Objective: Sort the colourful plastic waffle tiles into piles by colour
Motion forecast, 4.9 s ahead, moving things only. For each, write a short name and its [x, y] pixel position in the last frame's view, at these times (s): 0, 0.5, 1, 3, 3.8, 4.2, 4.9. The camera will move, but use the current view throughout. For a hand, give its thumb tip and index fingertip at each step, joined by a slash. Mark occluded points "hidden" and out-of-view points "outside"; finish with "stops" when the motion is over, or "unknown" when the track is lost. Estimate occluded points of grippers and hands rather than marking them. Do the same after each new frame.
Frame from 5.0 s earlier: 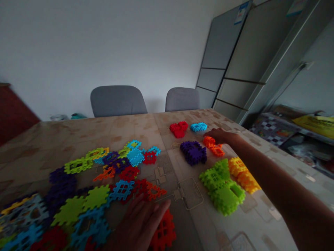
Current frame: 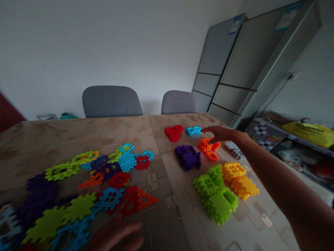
blue four-pane window tile: [111, 199] [111, 199] [111, 199] [127, 242] outside outside outside
blue arch frame tile: [70, 238] [70, 238] [70, 238] hidden outside outside outside
right hand: [209, 143]/[198, 132] [204, 146]/[200, 141] [195, 145]/[184, 134] outside/[117, 220] outside/[116, 246] outside/[116, 239] outside

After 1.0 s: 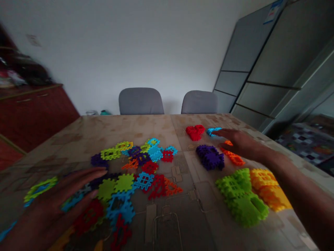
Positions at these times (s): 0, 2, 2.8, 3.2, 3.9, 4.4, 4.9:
blue four-pane window tile: [144, 181] [157, 218] [160, 228] [162, 230] [161, 235] stops
blue arch frame tile: [120, 207] hidden outside outside outside [128, 248] [128, 248]
right hand: [219, 145]/[208, 134] [158, 246]/[151, 199] [174, 239]/[152, 217] outside/[151, 212] [175, 250]/[144, 227] [179, 190]/[165, 190] [160, 158]/[156, 154]

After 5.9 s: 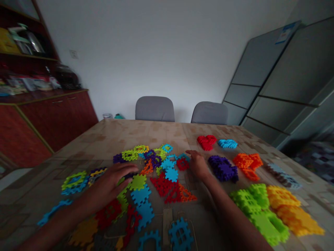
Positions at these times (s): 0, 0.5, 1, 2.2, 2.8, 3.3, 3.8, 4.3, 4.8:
blue openwork waffle tile: [185, 157] [183, 163] [186, 169] [182, 232] [180, 233] [179, 232] [181, 231] [182, 228] [180, 234]
red square waffle tile: [183, 164] [180, 174] stops
left hand: [132, 177]/[137, 169] [138, 165]/[143, 160] [134, 203]/[144, 190] outside/[162, 232] [141, 221]/[149, 205] [144, 228]/[151, 214] [141, 221]/[151, 207] [134, 209]/[144, 195] [127, 189]/[133, 179]
right hand: [181, 156]/[182, 152] [180, 169]/[178, 163] [185, 173]/[185, 166] outside/[175, 225] outside/[171, 211] outside/[174, 212] outside/[171, 210] [189, 245]/[175, 202] outside/[164, 218]

